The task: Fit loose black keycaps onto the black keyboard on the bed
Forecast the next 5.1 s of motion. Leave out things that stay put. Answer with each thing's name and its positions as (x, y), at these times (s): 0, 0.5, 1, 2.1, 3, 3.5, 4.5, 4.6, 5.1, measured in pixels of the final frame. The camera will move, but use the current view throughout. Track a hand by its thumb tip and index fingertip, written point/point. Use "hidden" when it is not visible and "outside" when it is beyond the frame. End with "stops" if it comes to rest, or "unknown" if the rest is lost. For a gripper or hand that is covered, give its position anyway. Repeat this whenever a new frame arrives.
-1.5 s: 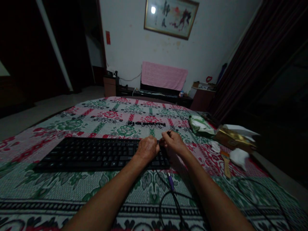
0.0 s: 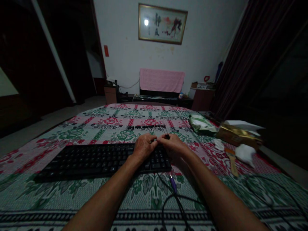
black-handled wire keycap puller: (165, 137) (165, 138) (172, 132) (169, 126) (168, 126) (168, 126) (175, 127) (176, 127) (177, 130)
black keycap: (156, 139) (158, 141) (168, 136) (164, 127) stops
left hand: (156, 141)/(157, 139) (158, 144)/(157, 144) (153, 144)/(150, 146) (154, 144)/(150, 146) (154, 144)/(150, 146) (154, 144)/(150, 146) (155, 145)/(150, 147) (159, 152)/(151, 146) (151, 174)/(152, 144)
right hand: (159, 139)/(161, 142) (159, 143)/(161, 145) (168, 134)/(169, 136) (165, 128)/(167, 128) stops

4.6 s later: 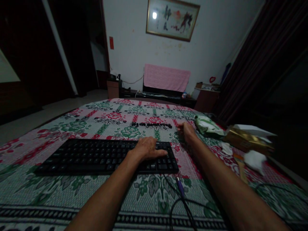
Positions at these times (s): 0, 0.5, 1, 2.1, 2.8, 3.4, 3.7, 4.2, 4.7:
black-handled wire keycap puller: (182, 127) (185, 131) (183, 131) (178, 137) (179, 138) (180, 137) (185, 134) (181, 135) (181, 135)
left hand: (166, 152)/(157, 145) (157, 175)/(157, 143) (170, 174)/(167, 141) (168, 174)/(162, 143) stops
right hand: (183, 124)/(177, 125) (182, 128)/(180, 129) (178, 133)/(179, 130) (174, 142)/(173, 140) (174, 143)/(173, 143) (176, 143)/(175, 142) (179, 137)/(178, 136) (175, 141)/(175, 140) (175, 140)/(175, 138)

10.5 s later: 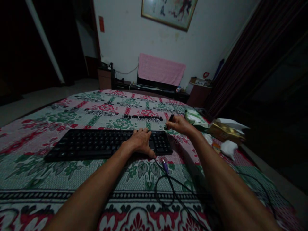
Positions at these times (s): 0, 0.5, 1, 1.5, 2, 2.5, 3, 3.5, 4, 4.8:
black-handled wire keycap puller: (171, 119) (165, 123) (161, 124) (160, 123) (161, 124) (158, 124) (159, 127) (161, 128) (167, 127) (165, 119)
black keycap: (166, 128) (156, 132) (153, 131) (152, 129) (153, 130) (150, 129) (151, 126) (156, 127) (161, 127) (163, 120)
left hand: (156, 157)/(152, 136) (157, 135)/(154, 126) (153, 132)/(152, 132) (152, 131)/(151, 131) (152, 130)/(150, 132) (148, 129)/(146, 131) (150, 128)/(152, 123) (153, 131)/(157, 123) (145, 157)/(146, 130) (155, 157)/(154, 131)
right hand: (166, 124)/(168, 125) (159, 127)/(160, 127) (155, 127)/(156, 127) (155, 126)/(155, 127) (156, 125)/(156, 126) (153, 124)/(154, 124) (154, 127)/(153, 126) (154, 129)/(153, 128) (161, 127)/(161, 127) (164, 121)/(163, 119)

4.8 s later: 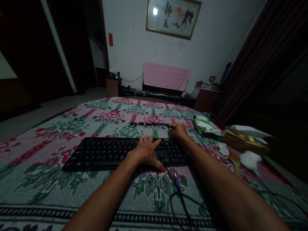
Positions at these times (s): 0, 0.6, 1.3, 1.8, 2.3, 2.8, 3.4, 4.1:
right hand: (171, 129)/(170, 127) (169, 127)/(169, 127) (176, 125)/(174, 126) (168, 127)/(172, 128) (170, 129)/(173, 131) (168, 127)/(169, 128) stops

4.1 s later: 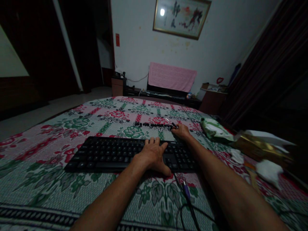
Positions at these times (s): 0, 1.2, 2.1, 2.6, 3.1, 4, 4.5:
black-handled wire keycap puller: (174, 125) hidden (190, 138) (188, 137) stops
left hand: (172, 178)/(167, 144) (168, 173)/(165, 142) stops

